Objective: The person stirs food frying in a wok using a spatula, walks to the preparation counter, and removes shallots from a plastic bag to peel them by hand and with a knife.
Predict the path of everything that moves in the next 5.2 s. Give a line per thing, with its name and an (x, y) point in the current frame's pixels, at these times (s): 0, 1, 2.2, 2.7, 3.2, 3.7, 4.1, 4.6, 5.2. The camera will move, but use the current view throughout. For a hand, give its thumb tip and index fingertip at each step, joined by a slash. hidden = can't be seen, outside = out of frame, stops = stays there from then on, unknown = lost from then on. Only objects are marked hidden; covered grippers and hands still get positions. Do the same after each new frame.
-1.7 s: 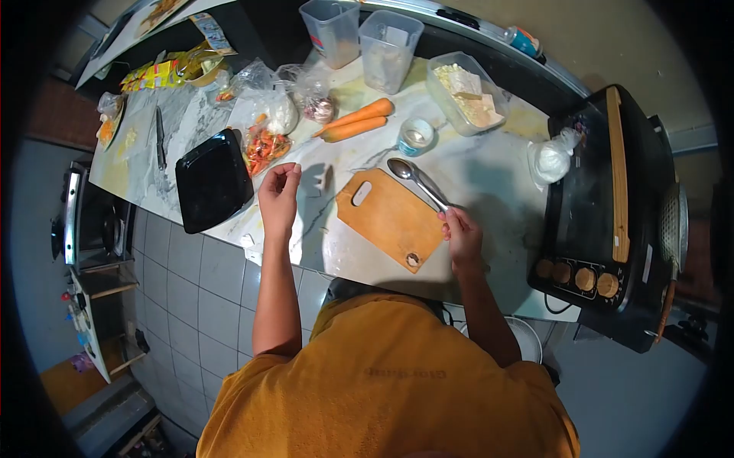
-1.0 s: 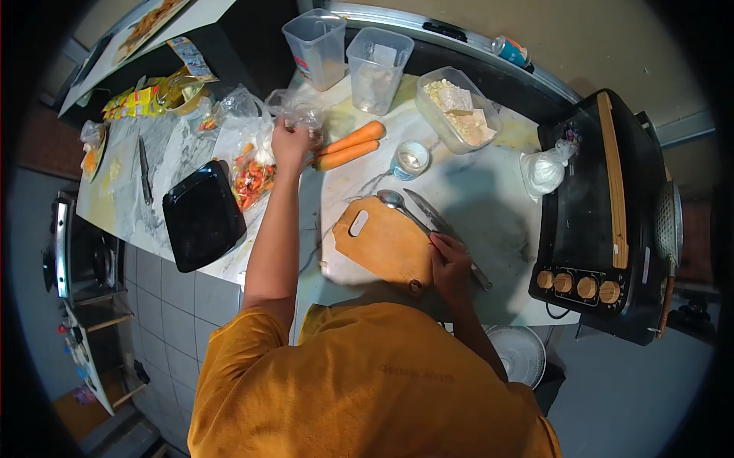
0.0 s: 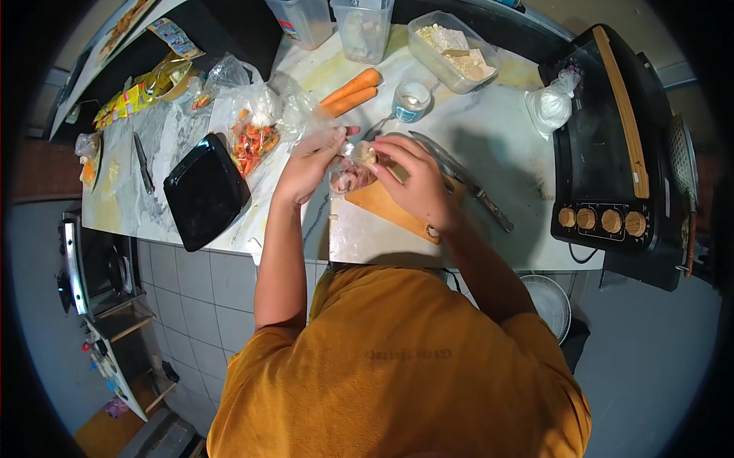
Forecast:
clear plastic bag of shallots and garlic: (344, 163) (366, 182) (356, 180) (355, 183) (359, 180) stops
left hand: (339, 130)/(353, 130) (351, 171)/(354, 162) (351, 167)/(355, 161) (346, 165)/(348, 163) (346, 164)/(348, 158) (353, 164)/(352, 155) (350, 159)/(349, 146) (348, 161)/(348, 151) (350, 161)/(355, 153)
right hand: (378, 165)/(378, 145) (370, 164)/(364, 158) (369, 160)/(370, 159) (359, 160)/(361, 157) (364, 153)/(363, 149) (362, 156)/(364, 150) (365, 149)/(365, 147) (362, 149)/(365, 156) (370, 148)/(368, 151)

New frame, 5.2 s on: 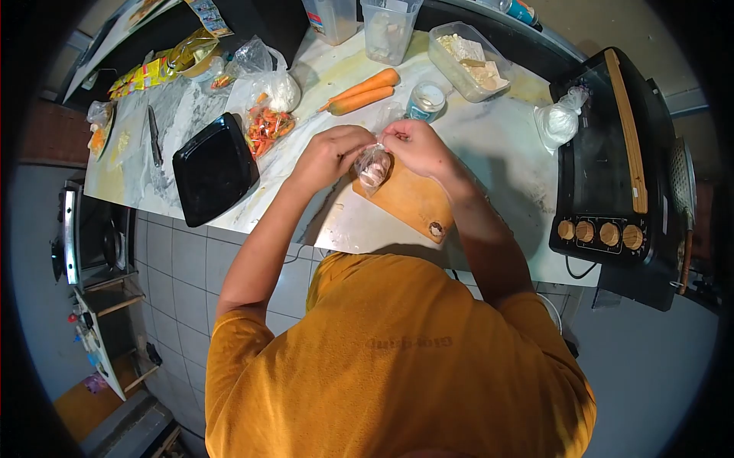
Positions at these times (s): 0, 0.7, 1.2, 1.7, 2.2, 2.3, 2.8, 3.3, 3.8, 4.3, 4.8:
left hand: (364, 150)/(370, 142) (372, 153)/(373, 145) (367, 157)/(376, 143) (366, 160)/(378, 139) (365, 161)/(378, 139) (365, 160)/(377, 140) (370, 152)/(369, 141) (376, 150)/(373, 143) (372, 155)/(369, 144) (371, 155)/(367, 150) (367, 159)/(366, 157)

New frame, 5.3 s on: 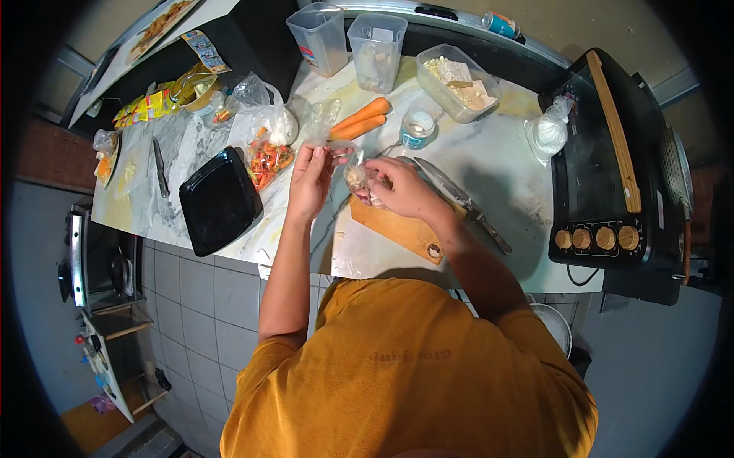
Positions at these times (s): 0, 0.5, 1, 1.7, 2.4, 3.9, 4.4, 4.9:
clear plastic bag of shallots and garlic: (356, 172) (367, 177) (351, 168) (341, 176) (355, 170) (362, 154) (358, 135) (360, 132)
white garlic bulb: hidden hidden hidden (370, 181) (375, 179) (379, 175) (388, 159) (399, 152)
left hand: (320, 148)/(330, 148) (354, 176)/(352, 170) (341, 167)/(343, 162) (312, 151)/(329, 154) (339, 157)/(337, 154) (354, 186)/(346, 172) (335, 164)/(336, 154) (362, 179)/(352, 142)
right hand: (370, 178)/(369, 169) (375, 167)/(376, 162) (361, 174)/(358, 152) (365, 165)/(378, 151) (359, 163)/(360, 159) (366, 196)/(362, 166) (364, 180)/(366, 152) (379, 175)/(375, 143)

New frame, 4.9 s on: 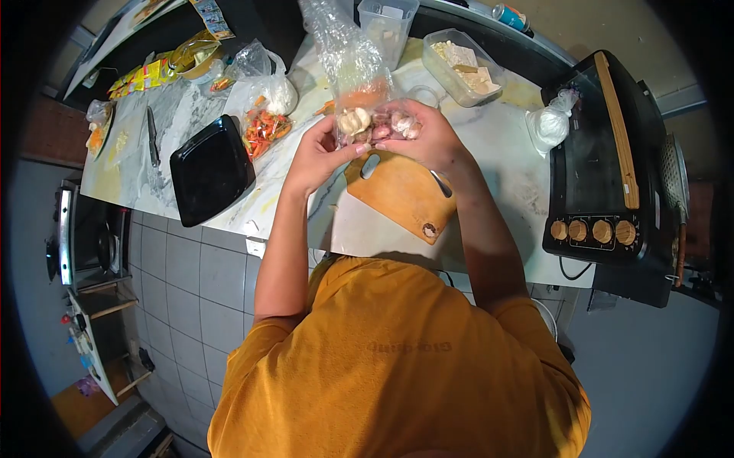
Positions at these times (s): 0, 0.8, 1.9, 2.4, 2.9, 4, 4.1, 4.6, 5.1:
clear plastic bag of shallots and garlic: (365, 101) (347, 109) (347, 107) (368, 117) (373, 128) (381, 191) (387, 190) (376, 199) (374, 189)
purple shallot: (382, 132) (377, 138) (377, 132) (377, 129) (395, 121) (385, 203) (390, 201) hidden hidden
left hand: (363, 148)/(355, 111) (366, 147)/(357, 124) (364, 132)/(352, 107) (355, 125)/(356, 108) (369, 137)/(367, 123) (382, 180)/(381, 189) (381, 181)/(380, 193) (377, 181)/(376, 194) (368, 162)/(373, 175)
right hand: (382, 145)/(379, 113) (378, 152)/(377, 128) (376, 145)/(383, 140) (376, 147)/(384, 141) (388, 138)/(384, 134) (386, 204)/(376, 217) (384, 209)/(377, 222) (410, 196)/(405, 208) (423, 178)/(427, 178)

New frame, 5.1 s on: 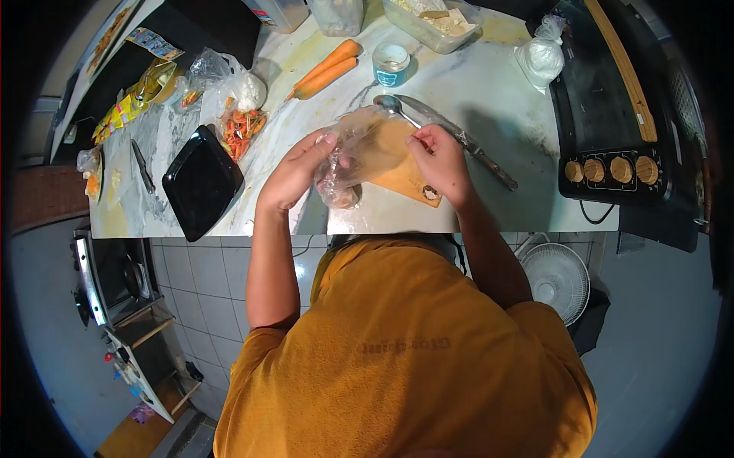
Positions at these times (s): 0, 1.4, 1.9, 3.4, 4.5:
clear plastic bag of shallots and garlic: (350, 164) (290, 132) (283, 132) (357, 100) (309, 131)
left hand: (336, 137)/(346, 149) (250, 124)/(271, 128) (253, 124)/(276, 126) (343, 144)/(336, 108) (280, 96)/(314, 85)
right hand: (409, 139)/(415, 138) (400, 141)/(391, 122) (373, 132)/(369, 115) (386, 123)/(375, 90) (364, 125)/(368, 126)

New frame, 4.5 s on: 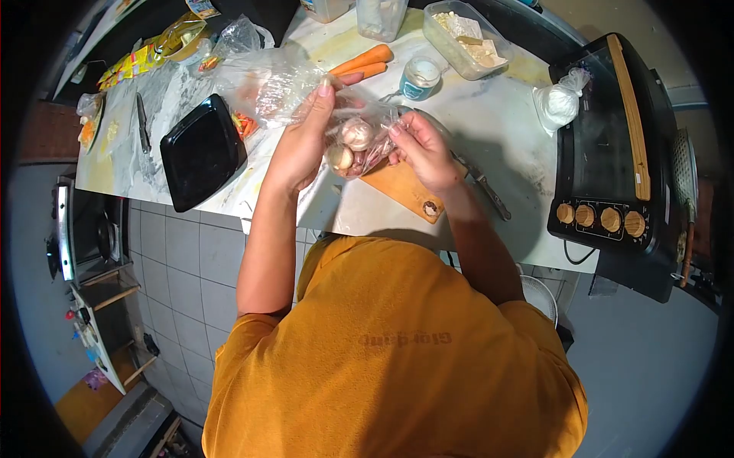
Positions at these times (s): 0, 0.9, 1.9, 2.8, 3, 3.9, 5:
clear plastic bag of shallots and garlic: (338, 126) (333, 127) (353, 122) (359, 116) (334, 110) (360, 149) (306, 128)
white garlic bulb: (357, 134) (357, 133) (376, 135) (370, 141) (346, 122) (380, 139) (392, 142)
left hand: (324, 84)/(354, 82) (371, 146)/(361, 115) (369, 156)/(367, 140) (366, 154)/(371, 135) (351, 143)/(358, 123) (348, 150)/(359, 146) (290, 108)/(279, 98)
right hand: (390, 133)/(393, 134) (385, 152)/(382, 138) (391, 149)/(391, 126) (387, 154)/(393, 143) (383, 151)/(383, 140) (376, 153)/(373, 128) (389, 158)/(394, 126)

